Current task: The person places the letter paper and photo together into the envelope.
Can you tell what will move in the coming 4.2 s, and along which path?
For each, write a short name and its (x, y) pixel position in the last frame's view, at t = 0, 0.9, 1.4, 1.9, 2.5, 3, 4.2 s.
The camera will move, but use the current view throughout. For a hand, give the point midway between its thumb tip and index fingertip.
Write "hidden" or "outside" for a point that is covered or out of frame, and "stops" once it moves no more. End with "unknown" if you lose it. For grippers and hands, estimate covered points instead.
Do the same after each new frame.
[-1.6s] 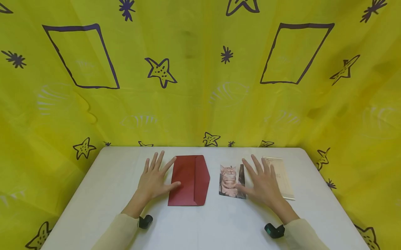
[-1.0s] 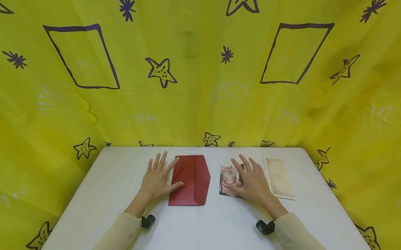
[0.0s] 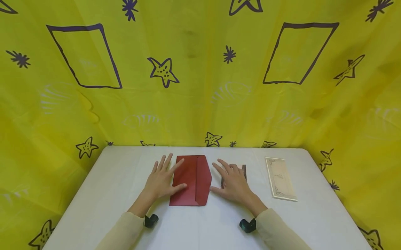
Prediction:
left hand: (187, 172) (196, 178) (202, 178) (202, 179) (200, 181) (197, 182) (197, 182)
right hand: (214, 176) (207, 182) stops

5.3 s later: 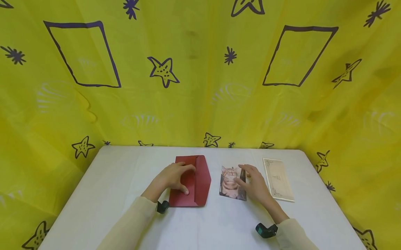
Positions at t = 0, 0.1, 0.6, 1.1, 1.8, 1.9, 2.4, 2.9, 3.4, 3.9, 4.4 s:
cat photo: (233, 183) (233, 183) (232, 182) (233, 182) (233, 183) (233, 183) (234, 184) (234, 184) (233, 180) (229, 180) (220, 179)
right hand: (241, 173) (243, 173) (243, 177) (244, 178) (246, 178) (246, 178) (246, 179) (247, 179) (248, 175) (243, 173) (233, 173)

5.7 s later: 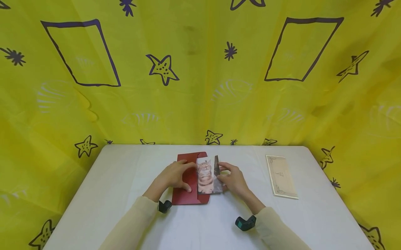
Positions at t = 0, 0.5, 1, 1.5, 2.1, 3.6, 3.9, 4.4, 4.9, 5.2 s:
cat photo: (209, 175) (204, 176) (200, 177) stops
right hand: (221, 171) (215, 172) (210, 172) (208, 173) (203, 173) (202, 174) (203, 174) (213, 172) (244, 166) (258, 165)

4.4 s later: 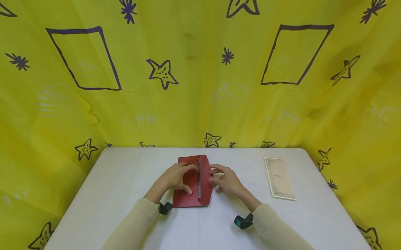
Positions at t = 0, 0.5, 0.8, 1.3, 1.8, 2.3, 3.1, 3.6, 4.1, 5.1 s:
folded cream letter paper: (280, 178) (280, 178) (280, 178) (280, 178) (280, 178) (279, 178) (276, 179) (274, 179) (264, 176) (246, 175)
right hand: (212, 173) (242, 167) (256, 167) (274, 167) (283, 171) (283, 173) (286, 173) (286, 173) (275, 167) (255, 166)

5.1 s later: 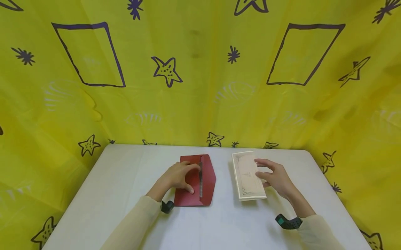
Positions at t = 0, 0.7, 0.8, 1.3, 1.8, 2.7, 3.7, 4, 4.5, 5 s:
folded cream letter paper: (249, 176) (218, 177) (215, 178) (215, 177) (212, 179) (211, 177) (205, 180) (203, 179) stops
right hand: (258, 167) (228, 167) (226, 168) (224, 168) (220, 170) (221, 170) (214, 172) (211, 172) (208, 174) (205, 174)

